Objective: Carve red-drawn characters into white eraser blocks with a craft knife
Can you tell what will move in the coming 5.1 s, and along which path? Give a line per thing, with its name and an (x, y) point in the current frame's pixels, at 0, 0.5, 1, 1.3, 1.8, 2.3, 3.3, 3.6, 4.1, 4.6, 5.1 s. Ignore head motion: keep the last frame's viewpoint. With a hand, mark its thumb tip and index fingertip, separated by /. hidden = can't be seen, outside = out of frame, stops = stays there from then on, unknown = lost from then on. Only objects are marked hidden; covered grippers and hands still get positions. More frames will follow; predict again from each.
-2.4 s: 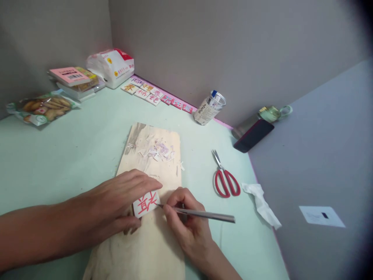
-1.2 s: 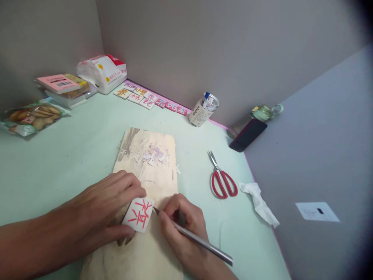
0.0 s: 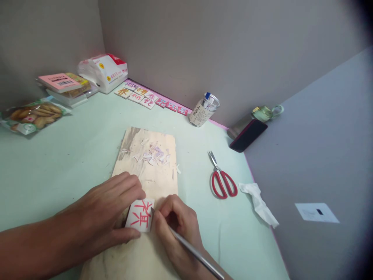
white eraser block with red character: (140, 215) (140, 215) (141, 215) (140, 215) (143, 219) (143, 222) (144, 225) (144, 225) (142, 226) (143, 221) (146, 223)
metal craft knife: (188, 246) (187, 245) (187, 246) (187, 247) (190, 241) (190, 236) (191, 236) (188, 237) (187, 239) (189, 237) (192, 228)
left hand: (134, 220)/(138, 212) (135, 220)/(140, 210) (134, 219)/(141, 210) (134, 222)/(139, 210) (138, 235)/(131, 216) (134, 231)/(149, 208) (145, 212)/(146, 211) (146, 209)/(144, 213) (144, 193)/(142, 208) (139, 232)/(146, 203) (131, 231)/(155, 200)
right hand: (156, 214)/(164, 226) (152, 215)/(162, 227) (153, 216)/(163, 228) (153, 216)/(164, 229) (156, 212)/(164, 226) (155, 211)/(164, 225) (156, 211)/(166, 226) (154, 211)/(163, 226) (154, 213)/(163, 228) (155, 212)/(168, 224) (159, 212)/(171, 220)

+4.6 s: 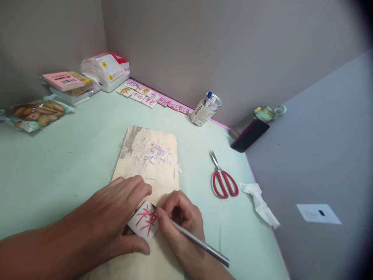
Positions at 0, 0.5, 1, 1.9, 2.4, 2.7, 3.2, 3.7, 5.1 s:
metal craft knife: (191, 236) (194, 227) (195, 225) (196, 227) (197, 230) (197, 231) (194, 238) (194, 233) (164, 251)
left hand: (140, 230)/(147, 201) (133, 229)/(157, 198) (132, 222)/(148, 209) (132, 222)/(149, 211) (134, 222)/(148, 211) (134, 223)/(145, 213) (138, 231)/(138, 218) (133, 222)/(147, 214) (143, 218)/(143, 216)
right hand: (157, 211)/(169, 222) (161, 210)/(173, 219) (162, 212)/(175, 222) (164, 216)/(179, 226) (165, 219)/(179, 227) (163, 218)/(178, 226) (162, 211)/(173, 224) (160, 209)/(172, 222) (160, 214)/(156, 235)

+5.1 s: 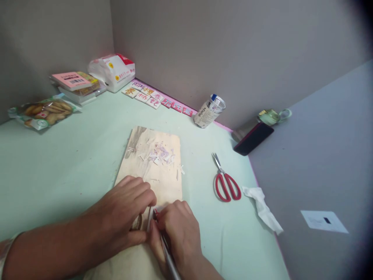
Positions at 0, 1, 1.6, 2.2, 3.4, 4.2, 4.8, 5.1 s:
white eraser block with red character: (152, 218) (161, 220) (157, 215) stops
metal craft knife: (167, 253) (211, 231) (209, 227) (199, 241) (196, 243) (198, 237) (195, 244) (194, 245)
left hand: (146, 218)/(146, 216) (146, 196)/(155, 192) (143, 221)/(156, 205) (144, 227)/(158, 205) (146, 227)/(156, 210) stops
right hand: (163, 215)/(159, 236) (176, 204)/(188, 218) (174, 207)/(187, 217) (168, 207)/(176, 224) (165, 209)/(174, 225) (166, 207)/(177, 223) (165, 208)/(174, 224) (165, 210)/(174, 226)

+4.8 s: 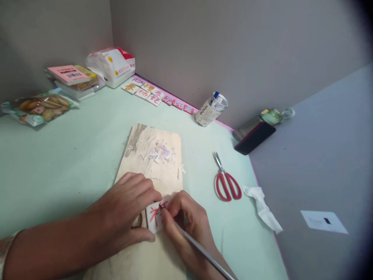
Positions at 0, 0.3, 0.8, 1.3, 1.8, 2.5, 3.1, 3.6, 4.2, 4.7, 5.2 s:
white eraser block with red character: (157, 215) (157, 216) (157, 216) (156, 215) (158, 209) (156, 201) (156, 201) (155, 200) (156, 200) (157, 202) (160, 198)
metal craft knife: (196, 245) (196, 246) (199, 247) (197, 240) (197, 239) (199, 235) (197, 250) (195, 253) (173, 257) (163, 259) (168, 255)
left hand: (147, 228)/(156, 211) (147, 227)/(156, 211) (147, 226)/(157, 211) (146, 228)/(166, 196) (145, 217)/(156, 204) (145, 200)/(161, 193) (147, 200)/(160, 192) (146, 201)/(160, 192) (146, 201)/(159, 190) (152, 202)/(162, 202) (150, 200)/(148, 218)
right hand: (166, 208)/(175, 225) (166, 210)/(175, 226) (165, 214)/(174, 227) (163, 213)/(174, 227) (162, 214)/(172, 227) (166, 210)/(178, 224) (164, 213)/(174, 229) (163, 215)/(175, 232) (162, 219)/(162, 244) (160, 224)/(152, 248) (161, 220)/(155, 246)

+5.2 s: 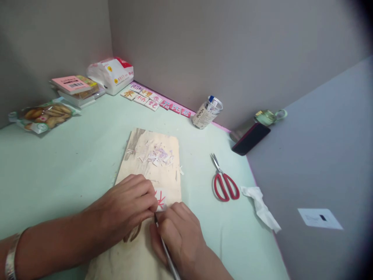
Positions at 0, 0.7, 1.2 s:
white eraser block with red character: (159, 199) (155, 205) (151, 206)
metal craft knife: (167, 254) (202, 250) (192, 230)
left hand: (149, 201)/(148, 219) (143, 190)/(142, 201) (140, 210)/(151, 184)
right hand: (159, 220)/(154, 245) (158, 219)/(176, 235) (148, 225)/(176, 225)

